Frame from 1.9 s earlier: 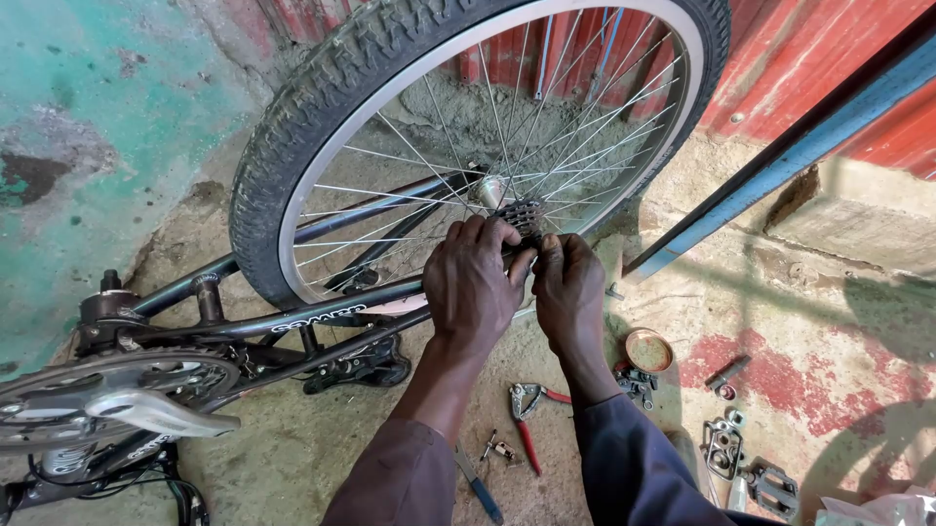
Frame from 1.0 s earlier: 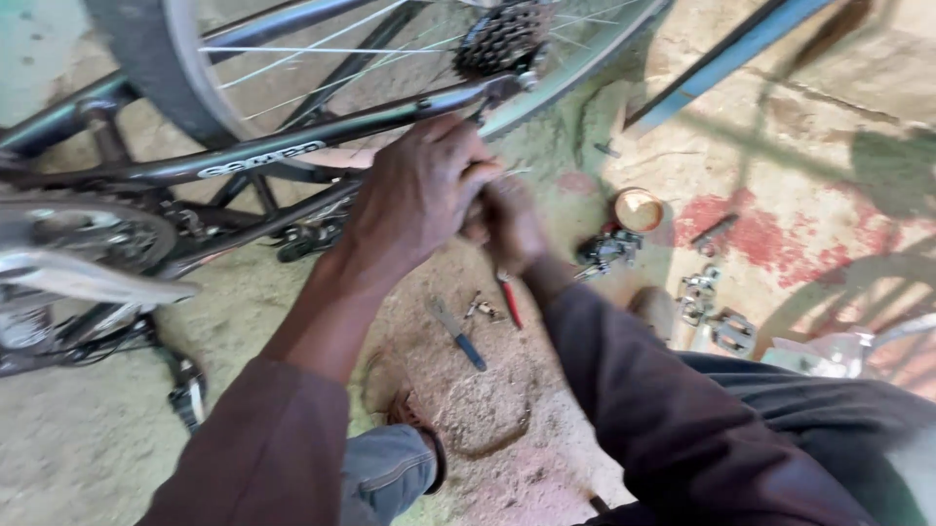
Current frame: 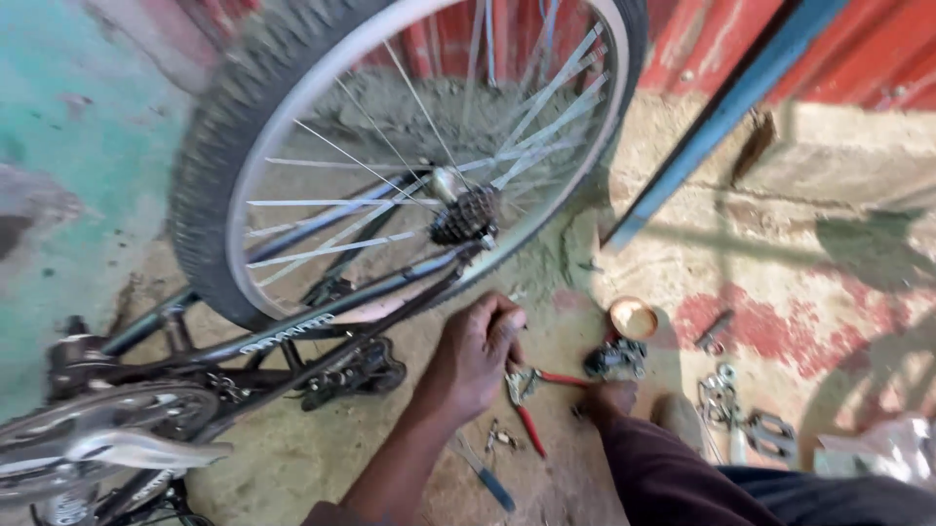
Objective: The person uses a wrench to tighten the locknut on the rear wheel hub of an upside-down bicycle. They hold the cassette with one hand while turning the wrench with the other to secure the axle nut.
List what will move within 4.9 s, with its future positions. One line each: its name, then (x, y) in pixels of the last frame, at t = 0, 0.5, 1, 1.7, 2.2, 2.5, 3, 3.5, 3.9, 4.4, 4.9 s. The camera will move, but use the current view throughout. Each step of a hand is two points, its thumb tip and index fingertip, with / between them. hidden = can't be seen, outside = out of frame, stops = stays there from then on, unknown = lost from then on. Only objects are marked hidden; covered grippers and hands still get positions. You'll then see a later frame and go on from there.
metal multi-tool wrench: (585, 388) (524, 392) (490, 358) (469, 385) (480, 379) (469, 375) (502, 376) (495, 289) (482, 289) (472, 273) (492, 342)
left hand: (515, 315)/(521, 332) (452, 271)/(475, 273) (461, 240)/(480, 242) (487, 273)/(493, 284) (479, 267)/(477, 287) (487, 267)/(485, 283) (470, 243)/(476, 247) (462, 240)/(470, 234) (477, 255)/(472, 234) (479, 253)/(475, 231) (481, 248)/(478, 229)
right hand: (581, 361)/(603, 370) (523, 313)/(512, 316) (503, 286)/(514, 295) (496, 294)/(499, 336) (500, 313)/(496, 302) (495, 295)/(491, 328) (495, 274)/(484, 298) (504, 255)/(492, 273) (501, 257)/(492, 275) (491, 256)/(501, 269) (497, 245)/(494, 263)

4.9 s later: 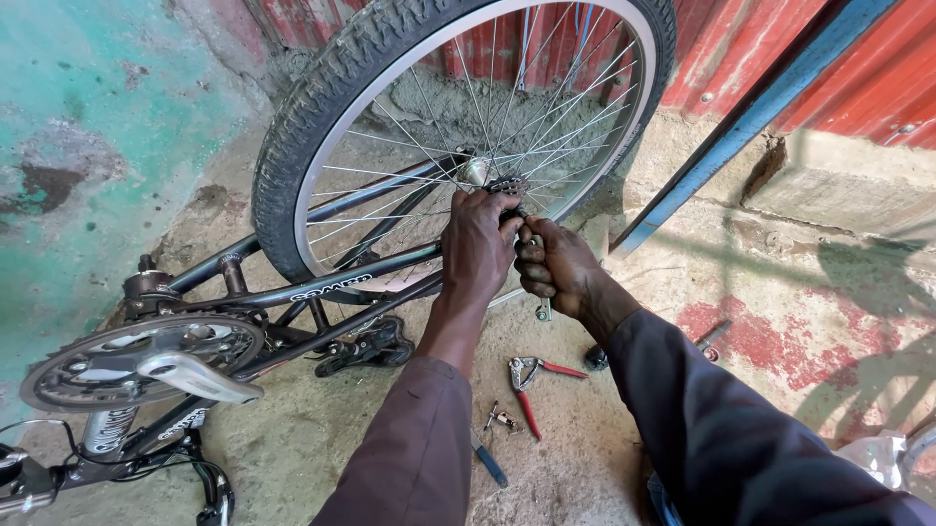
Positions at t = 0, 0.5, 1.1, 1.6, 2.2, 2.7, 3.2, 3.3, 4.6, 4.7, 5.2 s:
metal multi-tool wrench: (541, 281) (536, 274) (532, 229) (553, 266) (557, 271) (530, 226) hidden hidden (554, 275) (557, 275) (534, 225)
right hand: (531, 219)/(528, 235) (527, 226)/(519, 240) (521, 228)/(523, 236) (537, 217)/(528, 232) (527, 220)/(530, 249) (521, 234)/(532, 242) (521, 223)/(532, 238) (521, 221)/(529, 230) (533, 217)/(525, 235) (536, 223)/(528, 241) (531, 223)/(534, 259)

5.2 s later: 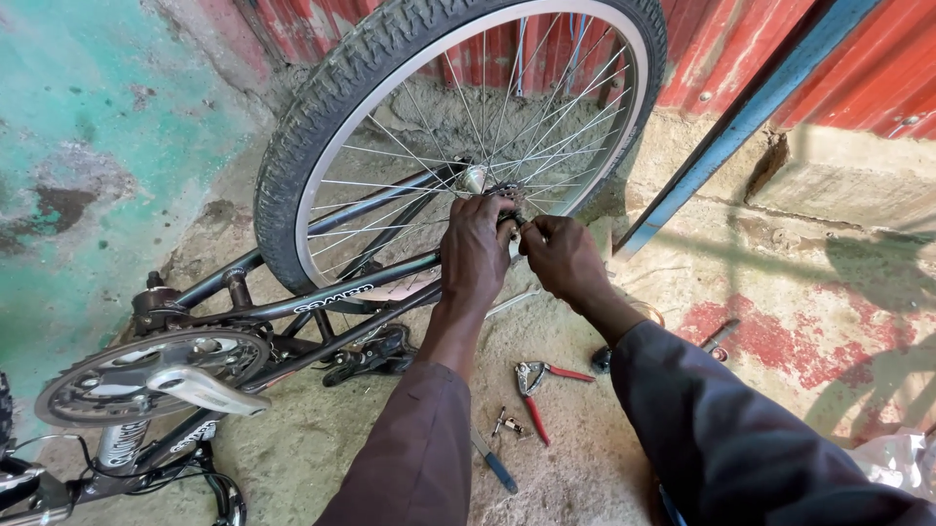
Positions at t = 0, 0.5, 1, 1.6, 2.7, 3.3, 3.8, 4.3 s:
metal multi-tool wrench: (529, 229) (525, 225) (525, 226) (526, 228) (552, 278) (559, 295) (538, 233) (574, 249)
right hand: (526, 227)/(530, 262) (525, 236)/(534, 244) (523, 230)/(529, 241) (522, 223)/(519, 255) (530, 249)/(520, 246) (548, 239)/(536, 252) (533, 237)/(541, 256) (525, 236)/(536, 248)

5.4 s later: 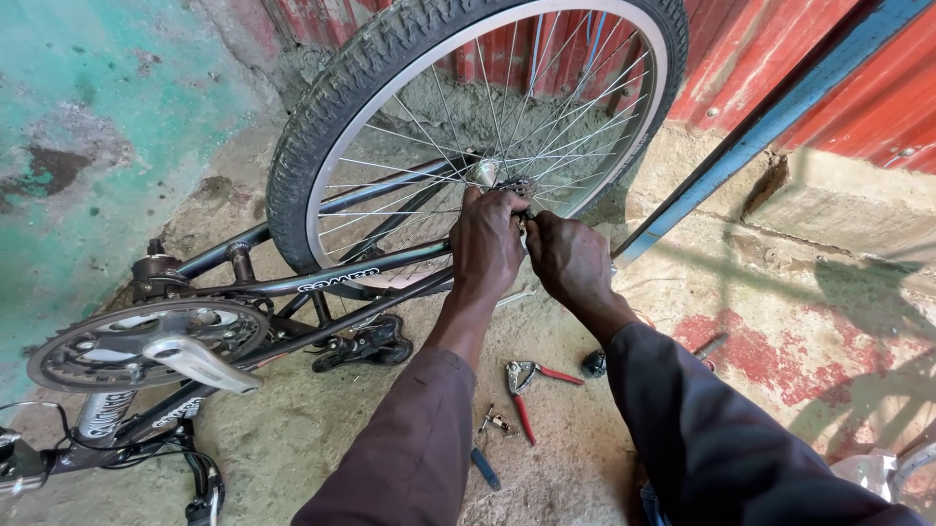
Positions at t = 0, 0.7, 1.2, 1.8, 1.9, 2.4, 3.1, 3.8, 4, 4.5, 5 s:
metal multi-tool wrench: (570, 245) (541, 261) (530, 278) (571, 256) (570, 256) (575, 249) (521, 278) (534, 275) (531, 276) (539, 271) (543, 236)
right hand: (530, 227)/(541, 240) (533, 218)/(526, 247) (538, 219)/(534, 232) (533, 240)/(540, 255) (534, 238)/(543, 252) (532, 241)/(541, 243) (535, 221)/(536, 229) (539, 217)/(527, 234) (535, 213)/(519, 231) (533, 220)/(526, 242) (529, 222)/(536, 235)

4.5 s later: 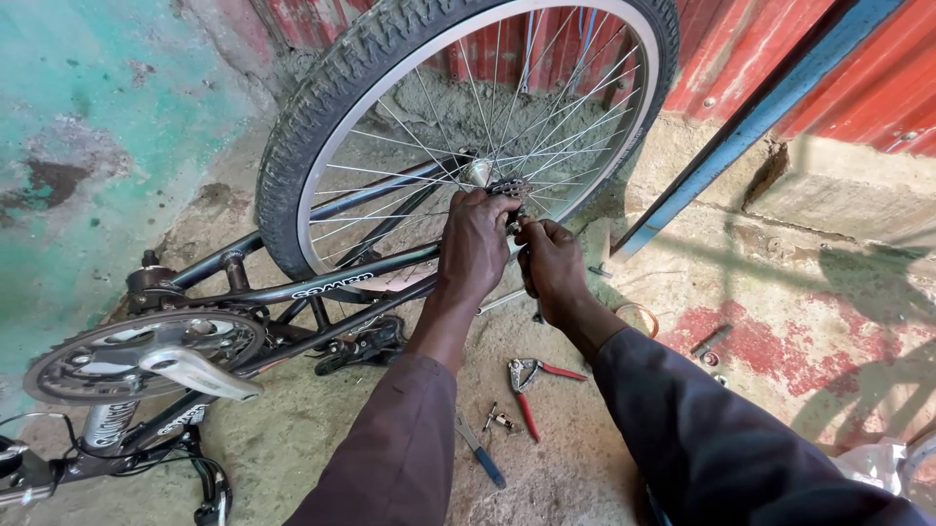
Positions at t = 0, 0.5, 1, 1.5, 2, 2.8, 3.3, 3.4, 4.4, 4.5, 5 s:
metal multi-tool wrench: (532, 272) (535, 237) (568, 246) (526, 223) (533, 276) (538, 271) (548, 281) (553, 283) (531, 224) (536, 229) (544, 236)
left hand: (499, 220)/(519, 209) (501, 219)/(517, 208) (499, 220)/(514, 210) (503, 220)/(515, 212) (503, 221)/(515, 210) (506, 209)/(531, 208) (506, 212)/(525, 210) (506, 213)/(524, 213) (505, 218)/(523, 201) (515, 219)/(518, 214) (524, 224)/(541, 228)
right hand: (525, 221)/(519, 242) (521, 223)/(529, 235) (517, 225)/(535, 233) (518, 224)/(531, 234) (528, 211)/(518, 233) (538, 221)/(524, 229) (537, 238)/(521, 245) (541, 236)/(530, 248) (529, 226)/(516, 245) (525, 220)/(515, 241) (529, 196)/(546, 209)

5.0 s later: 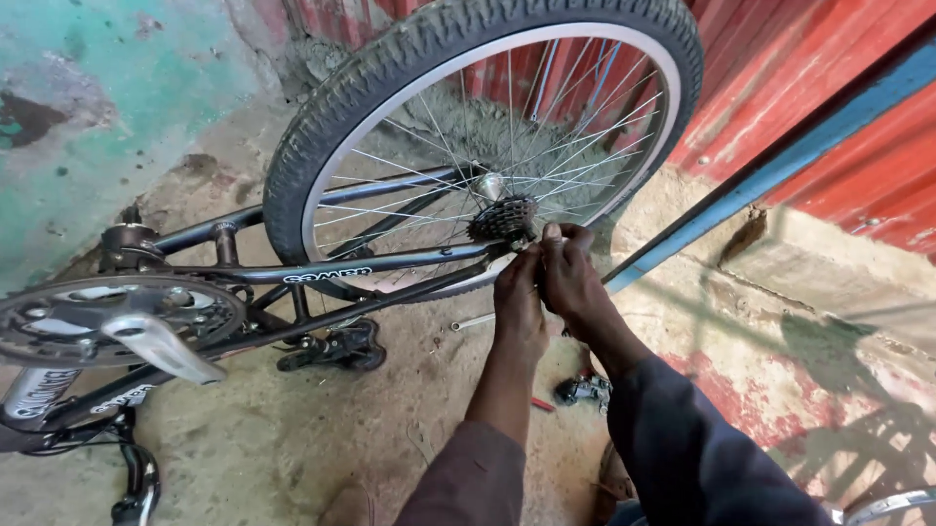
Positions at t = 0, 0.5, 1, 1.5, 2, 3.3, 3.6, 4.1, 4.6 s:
metal multi-tool wrench: (551, 262) (559, 270) (549, 276) (552, 267) (551, 265) (559, 269) (556, 285) (564, 300) (555, 295)
right hand: (548, 220)/(557, 236) (555, 279)/(572, 277) (554, 265)/(553, 288) (547, 266)/(549, 282) (547, 271)/(558, 267) (547, 271)/(569, 272) (554, 261)/(550, 273) (564, 246)/(545, 278) (546, 260)/(532, 266)

